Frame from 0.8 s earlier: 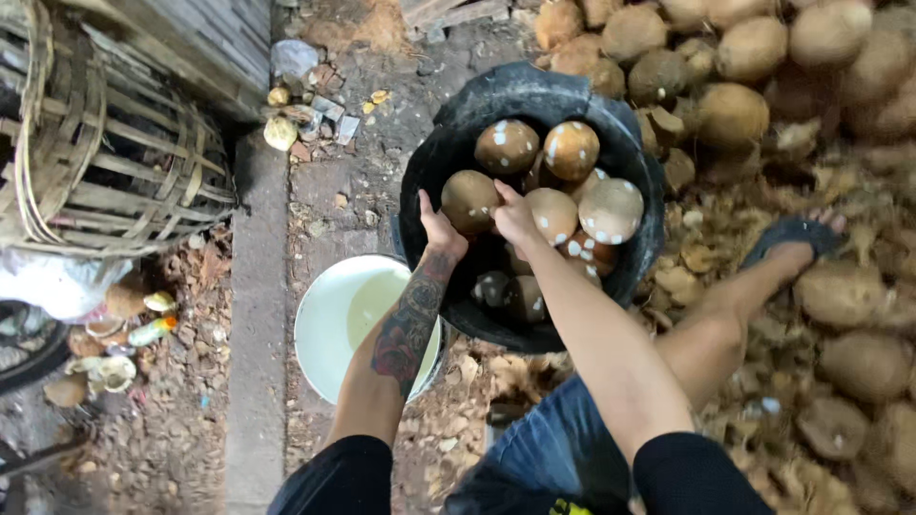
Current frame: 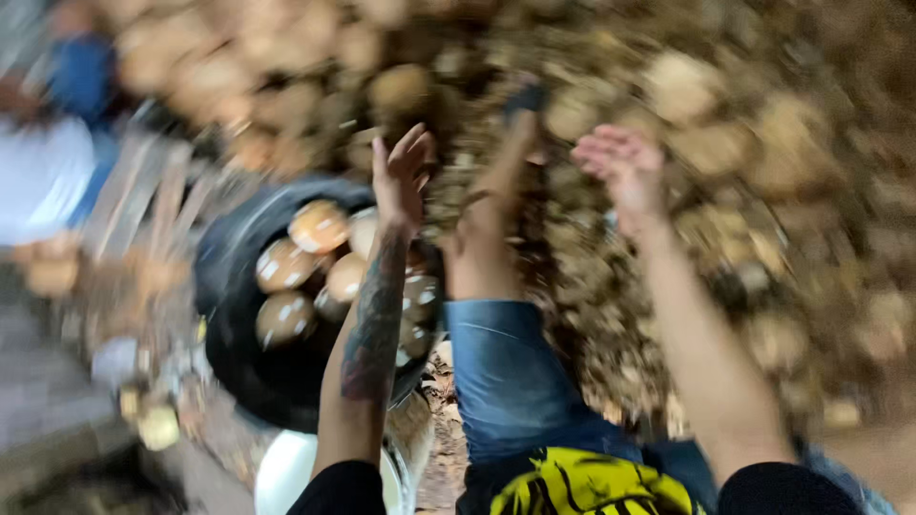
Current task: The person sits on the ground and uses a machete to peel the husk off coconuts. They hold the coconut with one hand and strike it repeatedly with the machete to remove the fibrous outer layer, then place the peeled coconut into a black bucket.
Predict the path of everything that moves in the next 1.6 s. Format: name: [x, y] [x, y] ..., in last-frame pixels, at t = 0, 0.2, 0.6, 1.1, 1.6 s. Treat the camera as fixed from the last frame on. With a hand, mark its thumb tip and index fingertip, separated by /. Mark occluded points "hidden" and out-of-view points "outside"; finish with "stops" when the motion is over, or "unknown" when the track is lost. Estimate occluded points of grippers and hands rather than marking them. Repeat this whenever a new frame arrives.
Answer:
curved machete: hidden [715, 327] [702, 324] [790, 367] outside
left hand: [377, 146]/[420, 134] [583, 134]/[611, 155] [638, 187]/[657, 224] [679, 227]/[671, 242] [740, 378]/[775, 333]
right hand: [590, 168]/[594, 143] [777, 267]/[790, 251] [659, 374]/[682, 365] [748, 376]/[744, 381] outside

